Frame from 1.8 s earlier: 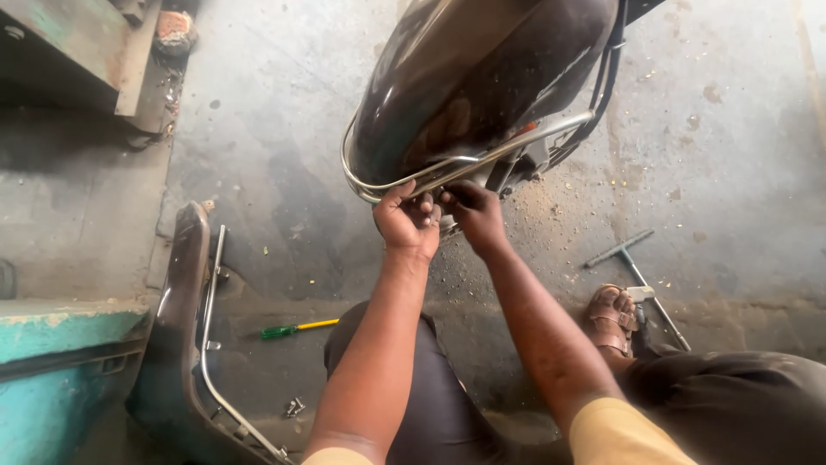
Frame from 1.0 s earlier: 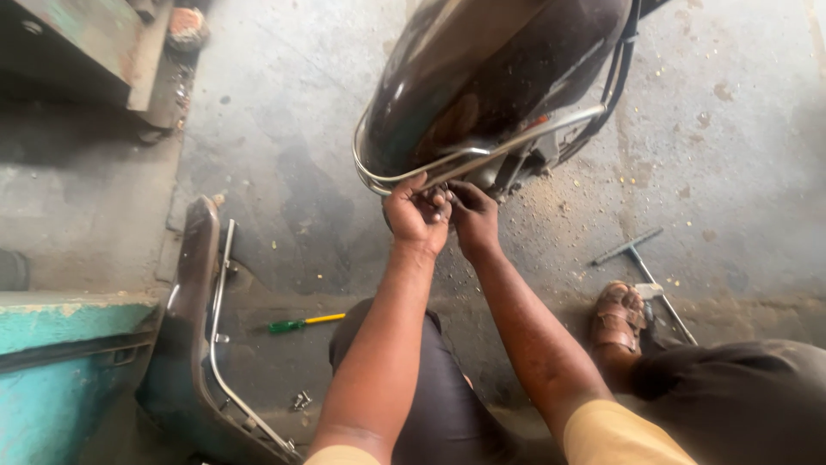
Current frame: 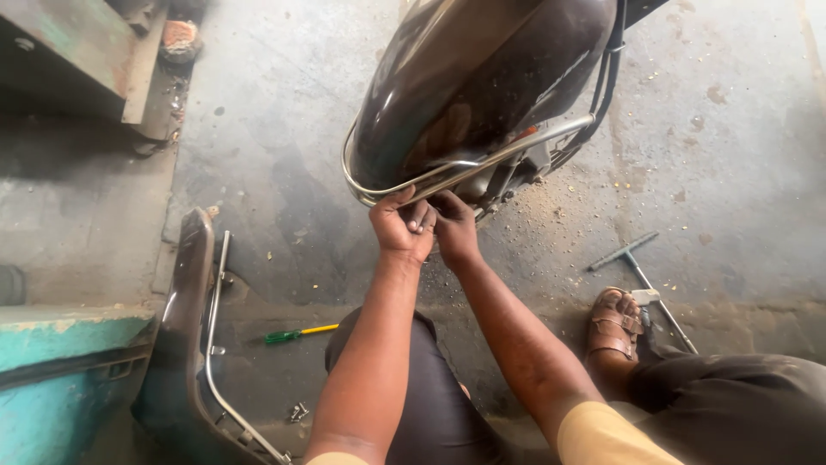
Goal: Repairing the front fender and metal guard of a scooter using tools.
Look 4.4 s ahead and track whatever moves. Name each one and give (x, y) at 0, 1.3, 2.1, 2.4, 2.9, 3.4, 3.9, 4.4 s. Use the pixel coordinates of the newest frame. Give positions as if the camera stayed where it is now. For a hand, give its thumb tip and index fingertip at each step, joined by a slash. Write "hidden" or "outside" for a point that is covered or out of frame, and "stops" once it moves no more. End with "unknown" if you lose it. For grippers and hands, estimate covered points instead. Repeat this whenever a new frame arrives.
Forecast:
small silver spanner: (432, 207) (475, 195) (452, 197) (437, 204) (463, 196) (462, 194) (460, 192) (445, 202)
right hand: (426, 204)/(423, 196) (464, 191)/(461, 184) (458, 207)/(452, 195) (442, 209)/(435, 205) (470, 204)/(459, 191) (433, 217)/(424, 204) (461, 201)/(452, 192) (449, 211)/(447, 200)

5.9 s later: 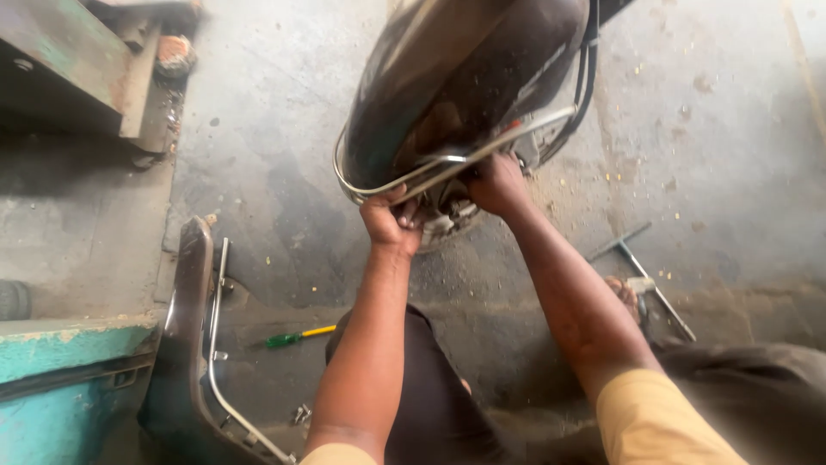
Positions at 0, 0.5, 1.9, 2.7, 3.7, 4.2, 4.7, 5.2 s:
small silver spanner: hidden (425, 201) (427, 194) (426, 199) (434, 190) (470, 184) (453, 183) (426, 200)
left hand: (397, 186)/(393, 190) (400, 179)/(394, 186) (396, 179)/(391, 183) (400, 181)/(395, 187) (400, 182)/(396, 184) (398, 184)/(401, 182) (389, 163)/(392, 173) (361, 183)/(360, 196)
right hand: (460, 176)/(461, 164) (419, 208)/(415, 196) (427, 205)/(421, 196) (427, 207)/(422, 196) (440, 198)/(434, 186) (472, 196)/(463, 193) (445, 182)/(446, 161) (414, 198)/(413, 184)

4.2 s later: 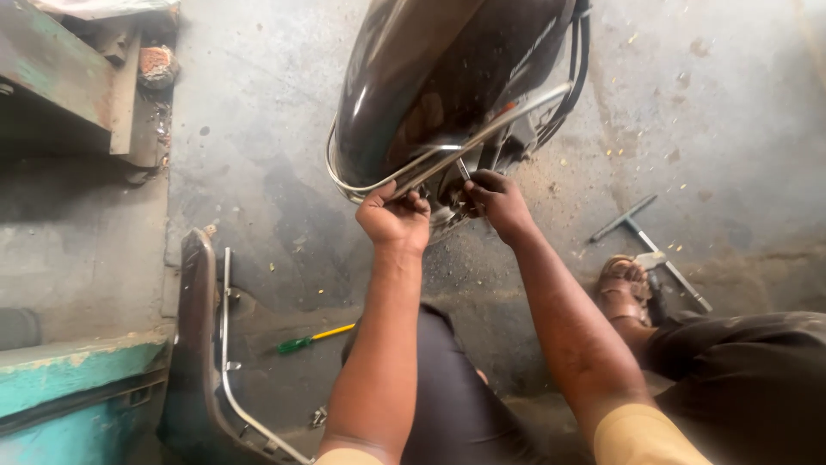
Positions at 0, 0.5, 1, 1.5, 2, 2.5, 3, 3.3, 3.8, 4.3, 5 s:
small silver spanner: (466, 174) (448, 175) (422, 196) (409, 211) (459, 220) (439, 220) (419, 212) (427, 211) (429, 201) (446, 187) (446, 186)
left hand: (390, 183)/(394, 181) (377, 164)/(384, 172) (352, 188)/(355, 198) (353, 192)/(362, 203) (359, 189)/(360, 199) (375, 193)/(383, 181) (386, 196)/(393, 191) (390, 196)/(398, 194) (390, 186)/(397, 191) (392, 190)/(393, 191) (390, 189)/(390, 189)
right hand: (469, 186)/(460, 184) (439, 175)/(438, 154) (409, 196)/(406, 181) (396, 210)/(392, 202) (416, 197)/(412, 183) (402, 200)/(402, 186) (422, 225)/(419, 205) (435, 221)/(429, 211) (439, 209)/(430, 198) (450, 187)/(443, 180) (452, 183)/(446, 178)

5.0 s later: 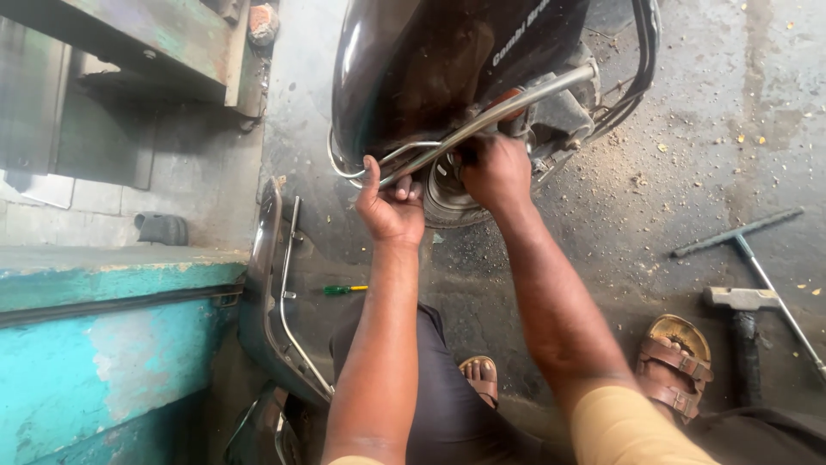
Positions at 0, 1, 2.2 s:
small silver spanner: (457, 155) (431, 180) (461, 156)
right hand: (465, 152)/(460, 145) (424, 192)/(424, 181) (454, 158)/(450, 143)

